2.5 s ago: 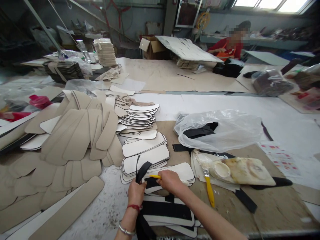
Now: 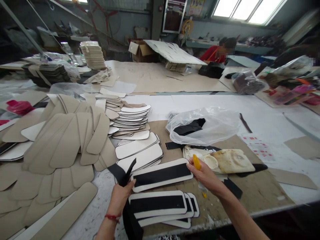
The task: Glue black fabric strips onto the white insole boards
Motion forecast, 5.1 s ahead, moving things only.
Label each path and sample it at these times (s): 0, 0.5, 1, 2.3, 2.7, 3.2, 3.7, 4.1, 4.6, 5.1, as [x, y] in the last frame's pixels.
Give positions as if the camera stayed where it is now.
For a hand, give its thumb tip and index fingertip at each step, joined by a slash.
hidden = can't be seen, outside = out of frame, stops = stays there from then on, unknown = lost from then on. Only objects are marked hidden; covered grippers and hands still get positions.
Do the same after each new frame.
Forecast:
yellow-handled glue brush: [199, 172] [212, 179] [208, 186] [203, 209] [202, 206] [179, 203] [181, 202] [213, 181] [164, 177] [171, 175]
bundle of black fabric strips: [123, 181] [114, 184] [109, 185] [117, 198] [119, 196] [123, 200] [125, 197] [118, 202] [123, 185] [126, 173]
white insole board: [162, 175] [161, 183] [155, 189] [161, 201] [158, 200] [157, 205] stops
black fabric strip: [162, 175] [161, 182] [154, 187] [160, 200] [158, 199] [157, 204] stops
left hand: [136, 178]/[133, 181] [129, 187]/[127, 187] [125, 190]/[121, 190] [129, 200]/[130, 204] [132, 199]/[129, 207] [137, 203]/[135, 201] [136, 203]/[133, 201] [130, 203]/[127, 199] unknown
right hand: [187, 163]/[190, 166] [197, 170]/[200, 180] [198, 175]/[196, 188] [195, 193]/[196, 201] [187, 193]/[192, 204] [178, 202]/[178, 204] [187, 202]/[185, 202] [202, 176]/[201, 181] [164, 171]/[161, 176] [169, 173]/[169, 174]

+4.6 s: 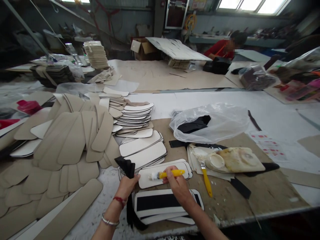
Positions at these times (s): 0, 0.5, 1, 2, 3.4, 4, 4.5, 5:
yellow-handled glue brush: [167, 175] [175, 173] [193, 174] [148, 192] [150, 171] [166, 173] [188, 166] [188, 165]
bundle of black fabric strips: [127, 183] [130, 170] [130, 170] [118, 193] [131, 173] [132, 170] stops
black fabric strip: hidden hidden hidden [130, 197] [161, 186] [159, 178] [163, 173] [162, 173]
right hand: [168, 169]/[165, 173] [173, 171]/[173, 172] [190, 173]/[187, 169] [133, 186]/[140, 186] [149, 174]/[151, 174] [166, 177]/[167, 176] [184, 168]/[186, 169] [184, 167]/[186, 169]

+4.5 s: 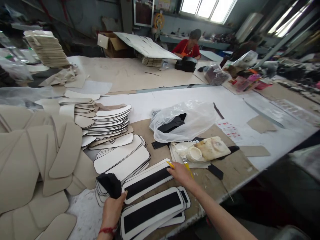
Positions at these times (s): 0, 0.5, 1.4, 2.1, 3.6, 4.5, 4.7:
yellow-handled glue brush: [173, 167] [172, 165] [178, 165] [192, 185] [190, 192] [199, 200] [195, 202]
bundle of black fabric strips: [113, 187] [113, 187] [114, 187] [96, 207] [103, 215] [101, 227] [105, 224]
white insole board: [148, 180] [148, 180] [148, 180] [149, 198] [152, 203] [156, 210] [155, 213]
black fabric strip: [148, 181] [148, 181] [149, 180] [149, 197] [152, 203] [156, 209] [155, 212]
left hand: [126, 193]/[124, 202] [128, 190]/[126, 204] [128, 189]/[125, 206] [116, 207]/[114, 210] [123, 215]/[118, 209] [123, 224]/[120, 209] [122, 223]/[121, 216]
right hand: [169, 169]/[171, 170] [169, 168]/[171, 170] [173, 166]/[174, 168] [178, 184]/[184, 187] [180, 188]/[184, 193] [187, 188]/[190, 196] [182, 193]/[188, 203]

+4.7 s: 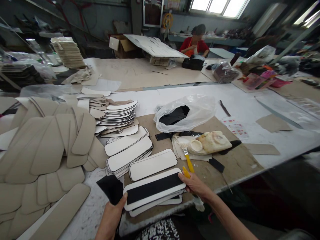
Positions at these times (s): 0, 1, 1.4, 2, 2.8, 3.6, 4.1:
white insole board: [154, 188] [151, 193] [152, 192] [153, 188] [153, 194] [150, 190] [146, 189]
black fabric strip: [154, 187] [151, 193] [152, 191] [153, 188] [153, 193] [150, 190] [146, 188]
right hand: [179, 173]/[184, 183] [174, 181]/[175, 183] [178, 179]/[177, 181] [175, 173]/[178, 177] [176, 176]/[179, 182] stops

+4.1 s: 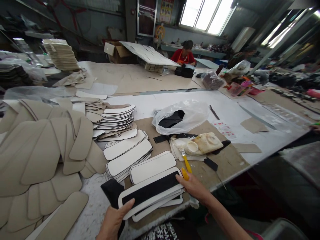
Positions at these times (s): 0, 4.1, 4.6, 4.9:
yellow-handled glue brush: [187, 180] [208, 158] [157, 170] [150, 171]
bundle of black fabric strips: [114, 194] hidden [122, 169] [122, 168]
right hand: [176, 175]/[179, 179] [204, 158]/[200, 155] [159, 168]/[155, 168] [152, 169]/[150, 170]

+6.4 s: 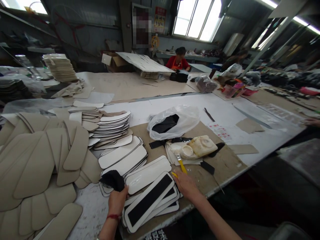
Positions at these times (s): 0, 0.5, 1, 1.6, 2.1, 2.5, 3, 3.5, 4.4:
yellow-handled glue brush: [177, 177] [183, 187] [164, 171] [187, 168] [150, 190] [158, 189] [161, 181] [143, 175] [136, 178]
bundle of black fabric strips: [114, 181] [114, 184] [115, 185] [101, 189] [123, 199] [120, 203] [129, 210] [106, 192] [118, 182]
white insole board: [150, 200] [150, 209] stops
black fabric strip: [150, 200] [150, 209] stops
black fabric strip: hidden hidden hidden hidden [133, 208] [135, 202] [153, 198] [147, 181] [153, 179]
left hand: [128, 185]/[128, 193] [128, 188]/[128, 194] [128, 188]/[128, 193] [118, 189]/[117, 197] [140, 198]/[144, 206] [139, 203]/[142, 207] [145, 213]/[148, 220] [122, 190]/[121, 192] [127, 185]/[125, 186]
right hand: [176, 177]/[174, 175] [180, 186]/[181, 186] [165, 166]/[163, 170] [182, 166]/[180, 166] [138, 196]/[142, 197] [145, 182]/[148, 187] [154, 165]/[156, 168] [140, 179]/[143, 180] [131, 182]/[134, 179]

